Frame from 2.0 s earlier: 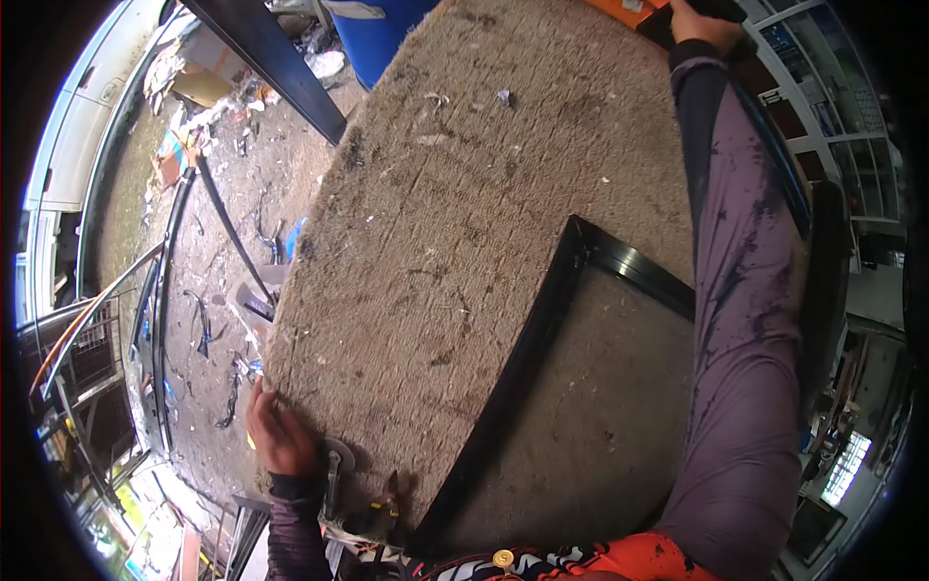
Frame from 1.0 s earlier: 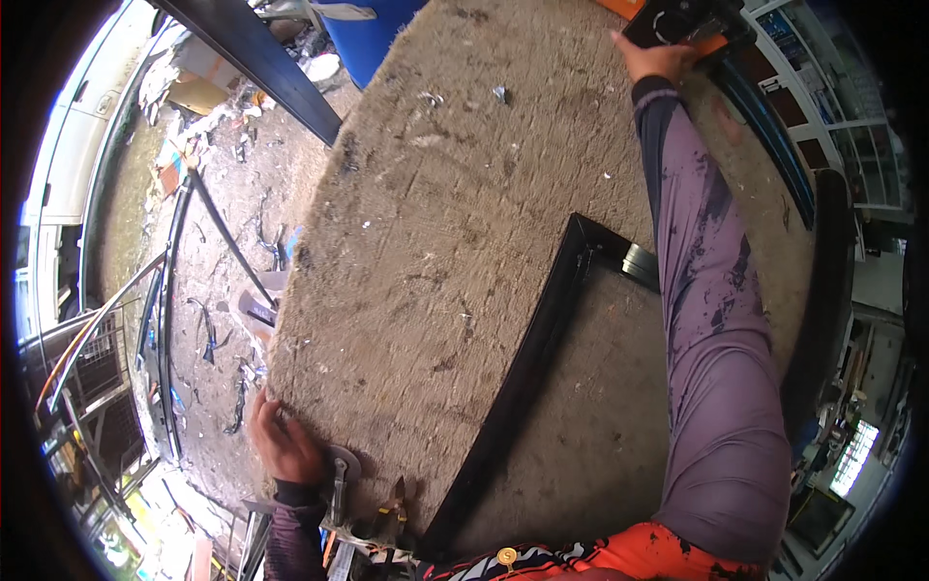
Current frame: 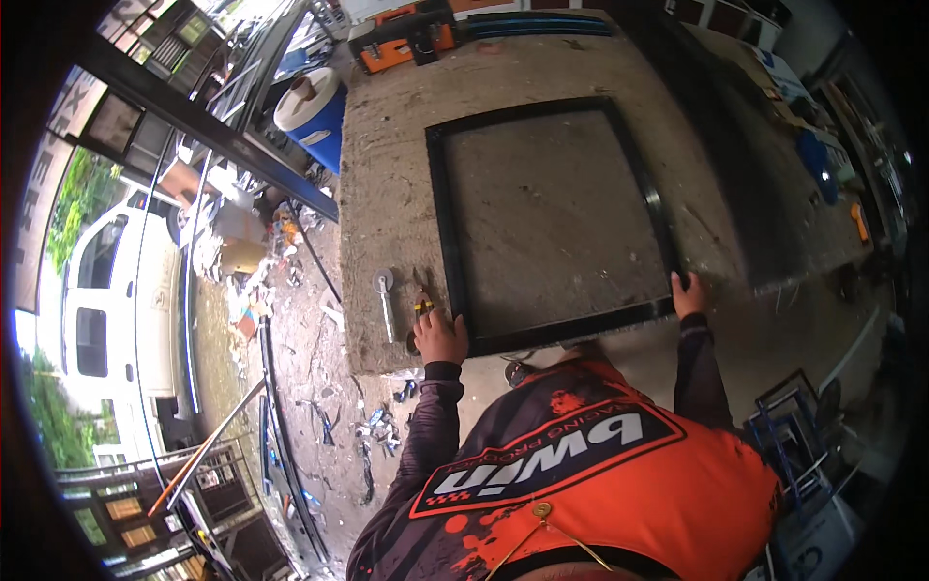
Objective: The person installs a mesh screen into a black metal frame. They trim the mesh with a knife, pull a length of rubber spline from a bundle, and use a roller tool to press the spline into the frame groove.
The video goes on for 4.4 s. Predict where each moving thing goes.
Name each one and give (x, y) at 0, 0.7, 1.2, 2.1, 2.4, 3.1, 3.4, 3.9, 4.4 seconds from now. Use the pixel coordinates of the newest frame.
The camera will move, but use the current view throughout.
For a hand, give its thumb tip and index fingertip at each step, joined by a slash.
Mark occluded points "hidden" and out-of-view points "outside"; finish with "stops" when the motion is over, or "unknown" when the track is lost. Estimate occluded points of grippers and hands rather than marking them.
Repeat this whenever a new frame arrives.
yellow and black snips: (422, 305) (422, 305) (422, 305) (422, 305) (422, 305) (416, 305) (417, 306) (423, 316) (646, 288)
left hand: (460, 319)/(441, 312) (425, 329)/(401, 325) (400, 329)/(393, 325) (451, 332)/(421, 322) (458, 330)/(417, 317) (435, 315)/(409, 311) (429, 319)/(396, 306) (423, 312)/(395, 310) (526, 347)/(511, 324)
right hand: (673, 274)/(690, 273) (669, 266)/(677, 258) (654, 516)/(591, 496) (751, 554)/outside (660, 516)/(579, 511) (565, 350)/(556, 345) (568, 350)/(560, 347) (570, 353)/(563, 350) (623, 290)/(615, 291)

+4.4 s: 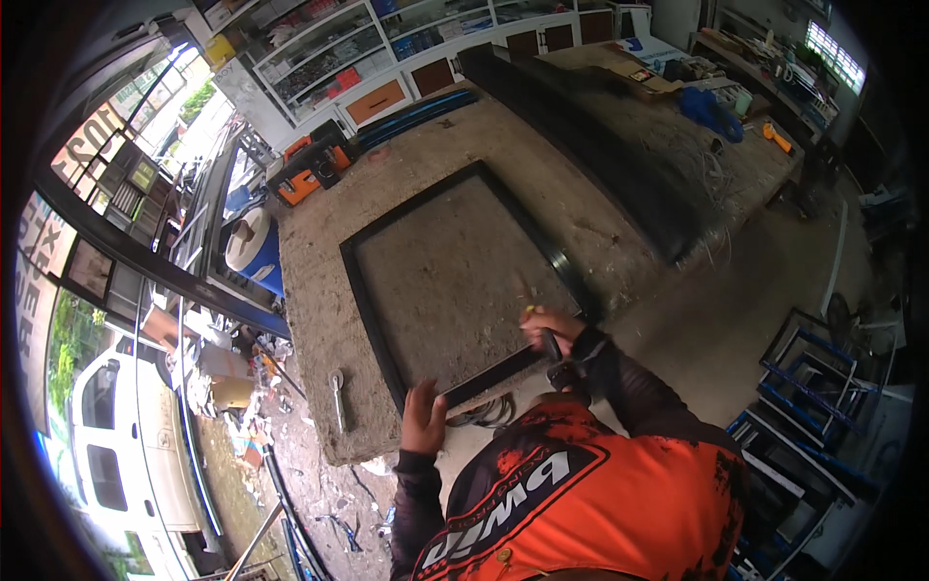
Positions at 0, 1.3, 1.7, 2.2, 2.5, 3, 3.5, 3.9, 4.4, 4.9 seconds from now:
black metal screen frame with mesh: (464, 285) (464, 285) (462, 286) (404, 312) (438, 309) (440, 313) (448, 301) (422, 321) (426, 317) (419, 326)
silver-handled spline roller: (338, 399) (368, 363) (376, 340) (389, 407) (478, 393) (482, 464) (423, 493) (334, 435) (336, 422) (337, 420)
yellow and black snips: (534, 315) (617, 251) (617, 251) (617, 251) (617, 251) (617, 251) hidden hidden hidden hidden
left hand: (443, 400)/(431, 386) (384, 368)/(377, 378) (397, 356)/(384, 361) (421, 403)/(420, 414) (506, 386)/(505, 392) (504, 451)/(508, 456) (451, 481)/(454, 488) (364, 432)/(359, 437) (370, 433)/(371, 437) (370, 446)/(362, 446)
right hand: (526, 325)/(522, 329) (571, 338)/(574, 346) (567, 323)/(573, 328) (497, 269)/(509, 256) (518, 270)/(531, 240) (526, 271)/(531, 244) (544, 255)/(548, 226) (384, 266)/(381, 254) (332, 279)/(341, 270) (339, 281)/(340, 275)

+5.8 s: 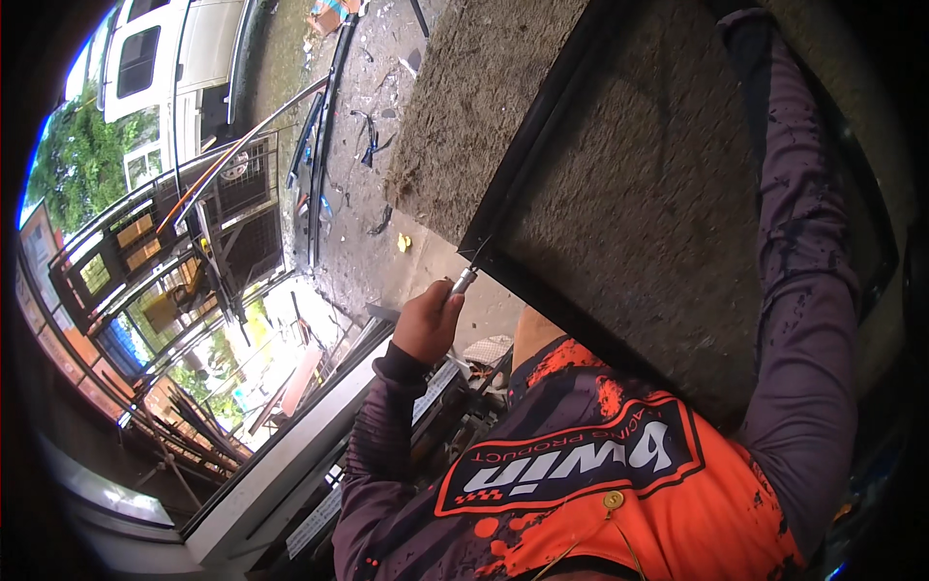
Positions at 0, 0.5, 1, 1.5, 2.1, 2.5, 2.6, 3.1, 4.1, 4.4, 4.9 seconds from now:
silver-handled spline roller: (469, 273) (465, 270) (500, 210) (561, 135) (647, 48) outside outside outside (501, 237) (490, 254) (522, 210)
left hand: (459, 298)/(454, 291) (464, 292)/(454, 279) (485, 235)/(474, 225) (514, 166)/(495, 169) (561, 73)/(530, 82) (595, 10)/(556, 20) outside/(562, 9) outside (472, 267)/(454, 262) (461, 289)/(446, 286) (481, 250)/(462, 246)

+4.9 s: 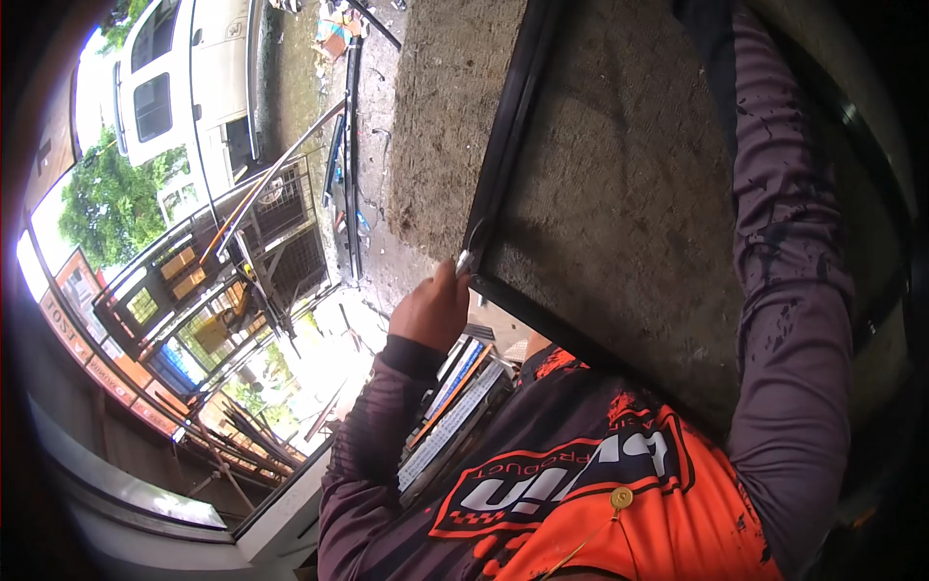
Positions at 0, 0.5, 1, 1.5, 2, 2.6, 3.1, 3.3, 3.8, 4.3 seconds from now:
black metal screen frame with mesh: (679, 196) (681, 193) (678, 198) (696, 187) (723, 206) (708, 190) stops
silver-handled spline roller: (466, 259) (531, 82) outside outside (390, 177) (407, 194) (415, 190) stops
long grey rubber spline: hidden hidden hidden hidden hidden (853, 489) (853, 489) (853, 498) hidden outside
left hand: (466, 279)/(451, 277) (505, 114)/(479, 122) outside/(508, 2) outside/(529, 1) (419, 172)/(407, 169) (411, 194)/(378, 185) (554, 288)/(544, 267) (612, 320)/(607, 301) (743, 485)/(754, 470) outside
right hand: outside outside outside outside (835, 365)/(837, 358) (777, 418)/(785, 427) (795, 470)/(797, 465) (818, 480)/(824, 478) unknown

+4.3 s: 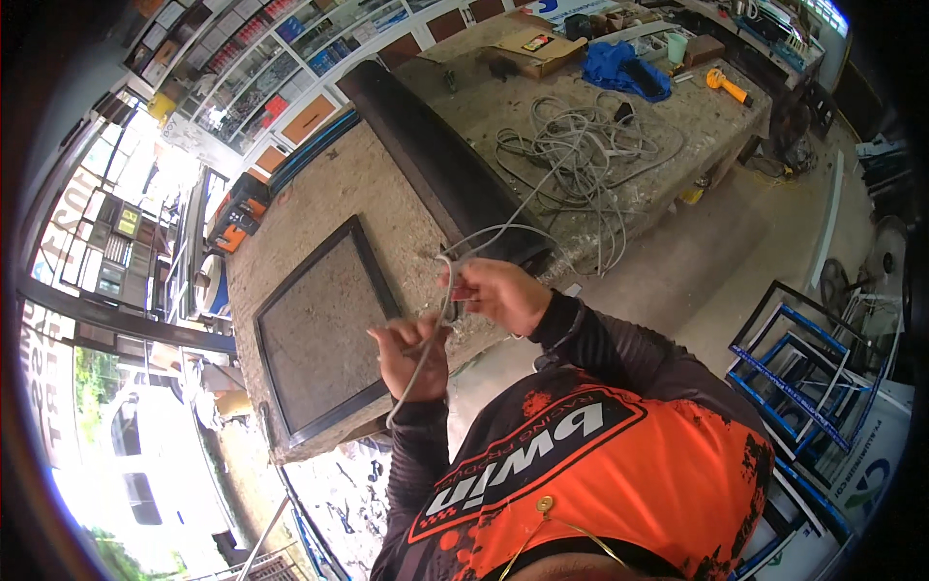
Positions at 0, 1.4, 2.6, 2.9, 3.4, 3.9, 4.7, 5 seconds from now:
silver-handled spline roller: (267, 428) (267, 428) (267, 428) (267, 428) (273, 417) (293, 451) stops
long grey rubber spline: (544, 189) (408, 352) (255, 358) (254, 362) (273, 355) (281, 349) (291, 346) (283, 350)
left hand: (366, 332)/(404, 335) (406, 494)/(405, 495) (332, 474)/(336, 474) (299, 430)/(300, 427) (286, 428)/(283, 430) (300, 461)/(308, 464) (298, 455)/(297, 459) (299, 452)/(299, 459)
right hand: (469, 264)/(458, 272) (391, 403)/(393, 392) (296, 385)/(301, 377) (282, 415)/(276, 410) (299, 420)/(300, 418) (303, 427)/(304, 422) (301, 427)/(300, 423) (292, 410)/(293, 402)

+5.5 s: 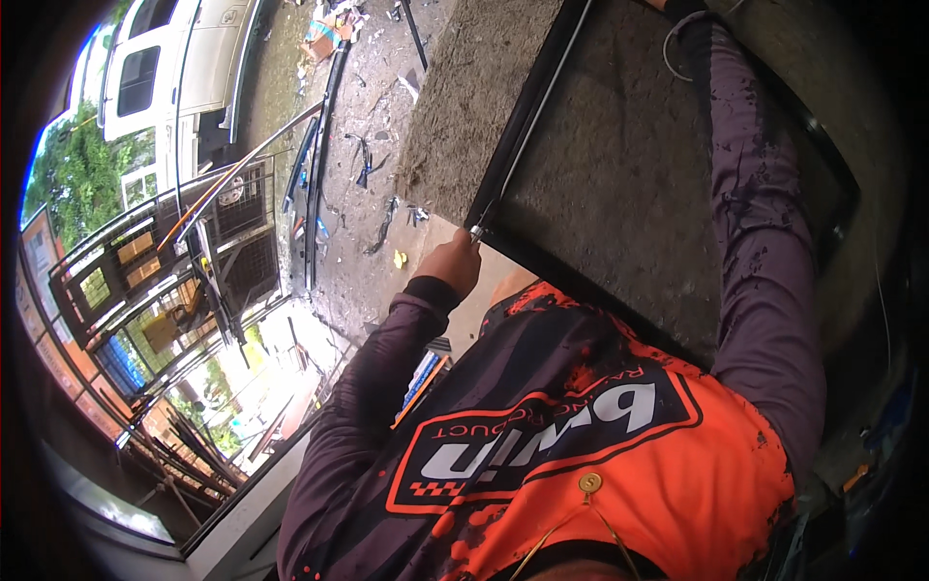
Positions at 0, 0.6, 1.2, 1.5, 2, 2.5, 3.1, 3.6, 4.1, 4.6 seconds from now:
silver-handled spline roller: (479, 228) (480, 218) (491, 192) (503, 164) (537, 91) (557, 52) (571, 14) outside (588, 10) (590, 20)
long grey rubber spline: (555, 80) (548, 94) (553, 84) (562, 72) (577, 38) (597, 3) (703, 16) outside outside outside
left hand: (475, 242)/(461, 241) (473, 240)/(460, 241) (487, 213)/(472, 213) (499, 182)/(483, 185) (535, 107)/(512, 113) (558, 59)/(534, 67) (575, 22)/(551, 30) (589, 19)/(579, 21) (608, 25)/(597, 23) (589, 22)/(576, 24)
right hand: outside outside outside outside outside outside outside outside outside outside/(671, 2)

